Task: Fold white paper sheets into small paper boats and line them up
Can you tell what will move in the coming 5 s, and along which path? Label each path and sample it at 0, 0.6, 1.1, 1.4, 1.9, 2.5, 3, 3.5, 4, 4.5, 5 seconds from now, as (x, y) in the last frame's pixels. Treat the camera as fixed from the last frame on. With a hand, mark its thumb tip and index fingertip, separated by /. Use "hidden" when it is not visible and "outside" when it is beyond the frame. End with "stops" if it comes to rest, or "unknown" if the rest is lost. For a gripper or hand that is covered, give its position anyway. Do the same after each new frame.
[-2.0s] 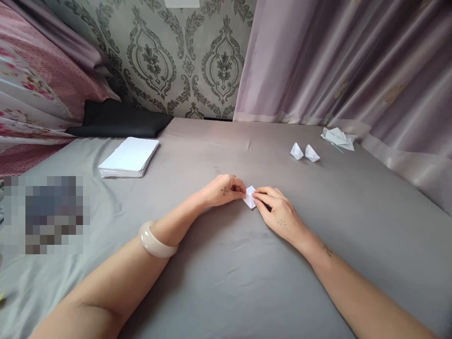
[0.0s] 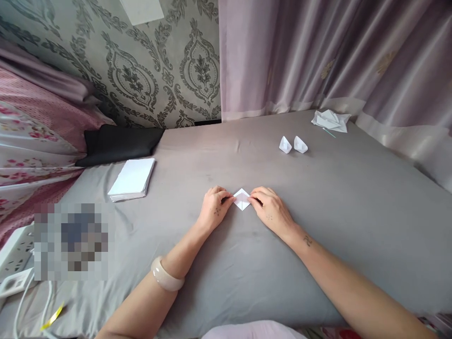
left hand: (234, 198)/(234, 199) (234, 196)/(234, 199) (232, 196)/(232, 198) (234, 196)/(232, 199) (233, 197)/(241, 198) (223, 206)/(238, 199) (224, 210)/(233, 203) (235, 200)/(232, 199) (240, 198)/(233, 190) (236, 197)/(237, 199) (233, 200)/(233, 201)
right hand: (251, 198)/(248, 202) (250, 196)/(251, 202) (250, 197)/(253, 203) (250, 197)/(253, 204) (254, 196)/(257, 198) (252, 204)/(239, 197) (244, 203)/(239, 197) (242, 195)/(239, 189) (246, 191)/(253, 192) (239, 198)/(239, 189) (243, 197)/(242, 195)

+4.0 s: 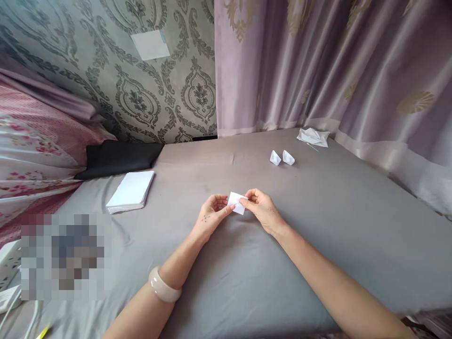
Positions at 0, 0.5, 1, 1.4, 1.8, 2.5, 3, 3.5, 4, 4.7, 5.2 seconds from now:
white folded paper boat: (237, 202) (231, 204) (231, 205) (232, 203) (232, 206) (231, 205) (230, 205) (230, 204) (234, 204) (232, 204) (228, 205)
left hand: (234, 206)/(228, 199) (231, 205)/(232, 207) (229, 207)/(229, 209) (227, 205)/(228, 210) (226, 213)/(228, 215) (223, 207)/(222, 210) (224, 207)/(222, 212) (224, 207)/(222, 212) (227, 212)/(235, 210) (226, 216)/(231, 215) (208, 215)/(219, 215)
right hand: (240, 199)/(247, 200) (233, 206)/(234, 197) (237, 204)/(236, 203) (240, 204)/(235, 207) (238, 210)/(236, 211) (237, 204)/(239, 210) (237, 204)/(240, 211) (237, 204)/(240, 211) (242, 202)/(243, 206) (237, 216)/(230, 209) (232, 214)/(230, 212)

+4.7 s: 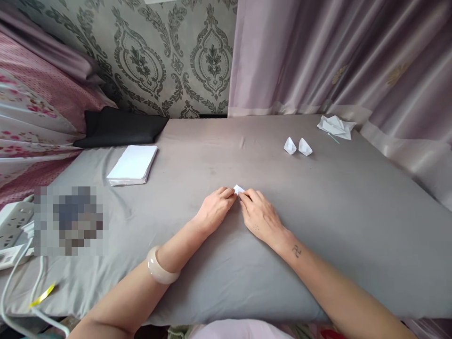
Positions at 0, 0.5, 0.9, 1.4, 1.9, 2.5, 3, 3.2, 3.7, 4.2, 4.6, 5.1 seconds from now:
white folded paper boat: (239, 190) (235, 191) (236, 190) (234, 190) (236, 190) (238, 195) (245, 177) (248, 181) (249, 183) (251, 184) (250, 184) (249, 193)
left hand: (232, 201)/(237, 201) (213, 198)/(224, 199) (222, 203)/(228, 200) (221, 203)/(226, 204) (218, 197)/(226, 200) (241, 197)/(238, 191) (246, 176)/(245, 179) (248, 182)/(245, 184) (248, 185)/(246, 186) (251, 187)/(249, 188) (243, 178)/(249, 186) (247, 191)/(245, 199)
right hand: (243, 203)/(236, 195) (238, 201)/(236, 198) (238, 205)/(235, 194) (235, 198)/(234, 189) (238, 190)/(237, 184) (237, 198)/(239, 194) (267, 174)/(265, 173) (254, 180)/(252, 182) (253, 181)/(252, 184) (254, 181)/(252, 187) (253, 183)/(248, 186) (253, 191)/(249, 194)

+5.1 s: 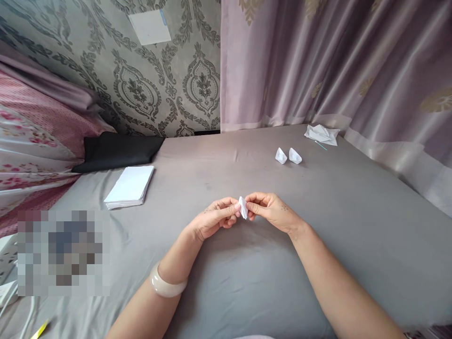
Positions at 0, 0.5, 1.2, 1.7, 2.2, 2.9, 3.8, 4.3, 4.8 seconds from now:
white folded paper boat: (243, 207) (243, 204) (238, 203) (234, 201) (237, 203) (236, 202) (237, 209) stops
left hand: (241, 205)/(240, 213) (243, 203)/(236, 206) (240, 198)/(239, 202) (234, 198)/(233, 197) (238, 201)/(240, 202) (238, 204)/(244, 200) (227, 208)/(237, 207) (225, 209)/(234, 209) (226, 206)/(234, 198)
right hand: (246, 205)/(243, 208) (246, 201)/(246, 205) (240, 203)/(241, 202) (238, 208)/(233, 201) (241, 202)/(236, 202) (242, 200)/(236, 201) (248, 208)/(237, 209) (250, 214)/(240, 214) (243, 212)/(239, 214)

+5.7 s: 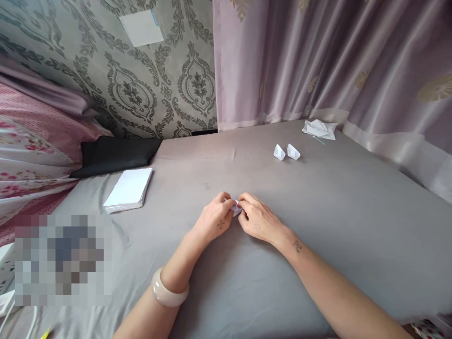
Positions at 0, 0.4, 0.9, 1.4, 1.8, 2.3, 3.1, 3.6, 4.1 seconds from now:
left hand: (229, 209)/(237, 206) (232, 206)/(235, 208) (233, 206)/(234, 211) (231, 204)/(235, 210) (231, 206)/(235, 214) (233, 211)/(238, 209) (235, 211)/(245, 211) (234, 213)/(245, 206) (236, 206)/(234, 198)
right hand: (245, 211)/(239, 212) (245, 213)/(239, 214) (246, 212)/(237, 211) (239, 210)/(235, 214) (243, 209)/(237, 215) (242, 210)/(235, 211) (245, 210)/(245, 210) (244, 210)/(243, 206) (240, 203)/(240, 203)

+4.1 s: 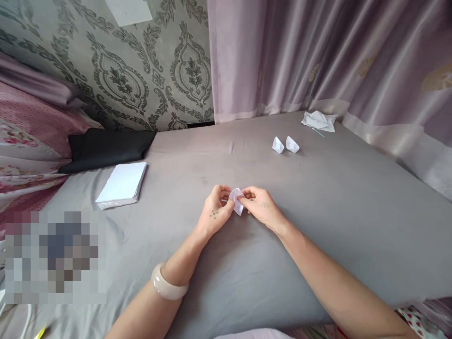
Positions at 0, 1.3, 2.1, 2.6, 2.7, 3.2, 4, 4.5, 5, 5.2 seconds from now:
left hand: (234, 200)/(231, 192) (236, 201)/(238, 205) (231, 198)/(231, 205) (229, 200)/(228, 199) (231, 200)/(230, 197) (241, 195)/(243, 198) (232, 199)/(233, 192) (238, 201)/(238, 201) (232, 203)/(237, 207) (231, 203)/(237, 207)
right hand: (238, 197)/(237, 197) (239, 200)/(242, 211) (240, 199)/(236, 201) (238, 203)/(237, 207) (240, 201)/(238, 207) (241, 196)/(236, 200) (240, 197)/(234, 200) (245, 203)/(236, 210) stops

